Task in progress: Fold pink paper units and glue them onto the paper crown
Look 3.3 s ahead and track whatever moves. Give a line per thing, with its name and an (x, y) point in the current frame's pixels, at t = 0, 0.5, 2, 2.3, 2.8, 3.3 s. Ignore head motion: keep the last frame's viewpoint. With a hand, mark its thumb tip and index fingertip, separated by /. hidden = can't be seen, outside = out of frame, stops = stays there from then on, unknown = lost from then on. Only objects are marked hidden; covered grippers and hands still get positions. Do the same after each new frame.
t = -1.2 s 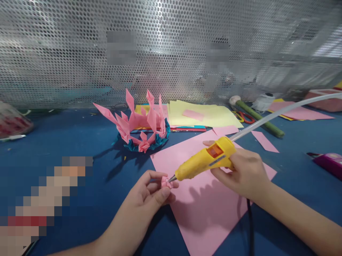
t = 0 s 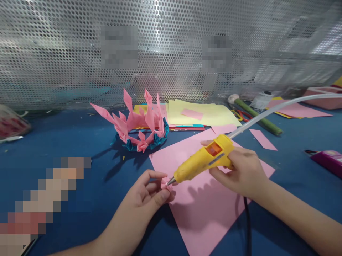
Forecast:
yellow hot glue gun: (207, 157) (213, 142) (277, 135) (308, 136) stops
small pink folded paper flower: (166, 183) (167, 184) (168, 184) (168, 184) (173, 187) (169, 182)
left hand: (174, 182)/(165, 180) (174, 181)/(166, 181) (173, 181)/(166, 176) (168, 180)/(172, 186) (180, 186)/(181, 189) (178, 186)/(176, 182)
right hand: (217, 160)/(229, 172) (207, 154)/(222, 157) (268, 123)/(270, 118) (214, 147)/(210, 146) (191, 200)/(180, 194) (176, 185)/(171, 186)

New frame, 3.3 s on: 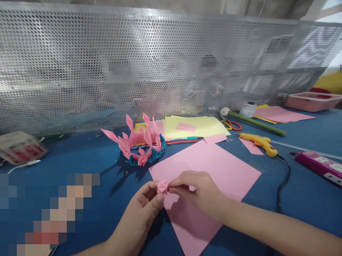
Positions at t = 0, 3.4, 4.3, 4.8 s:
small pink folded paper flower: (163, 187) (181, 166) stops
pink and teal paper crown: (141, 146) hidden (155, 173) (155, 173)
right hand: (169, 189)/(165, 191) (187, 171)/(189, 173) stops

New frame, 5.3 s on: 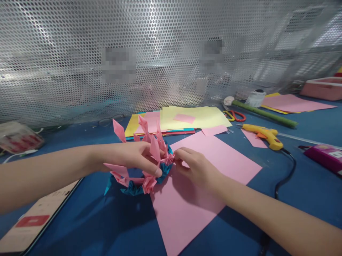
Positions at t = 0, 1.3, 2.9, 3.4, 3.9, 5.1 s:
right hand: (179, 163)/(180, 168) (170, 163)/(173, 164) (178, 162)/(175, 163) (176, 159)/(170, 155) (173, 165)/(172, 160) (172, 165)/(173, 162)

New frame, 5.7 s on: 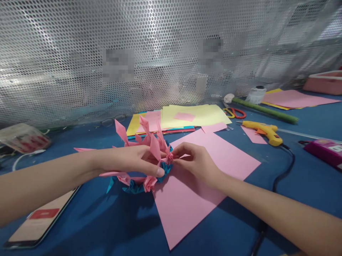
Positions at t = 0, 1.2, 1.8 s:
left hand: (168, 177)/(162, 185) (171, 173)/(166, 174) (169, 174)/(158, 181)

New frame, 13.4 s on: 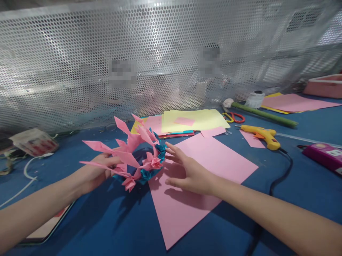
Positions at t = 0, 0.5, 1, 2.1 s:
small pink folded paper flower: (154, 163) hidden hidden (167, 134)
pink and teal paper crown: (137, 155) hidden hidden (148, 136)
right hand: (166, 184)/(164, 141) (168, 179)/(163, 144) (171, 172)/(170, 139) (172, 174)/(164, 151)

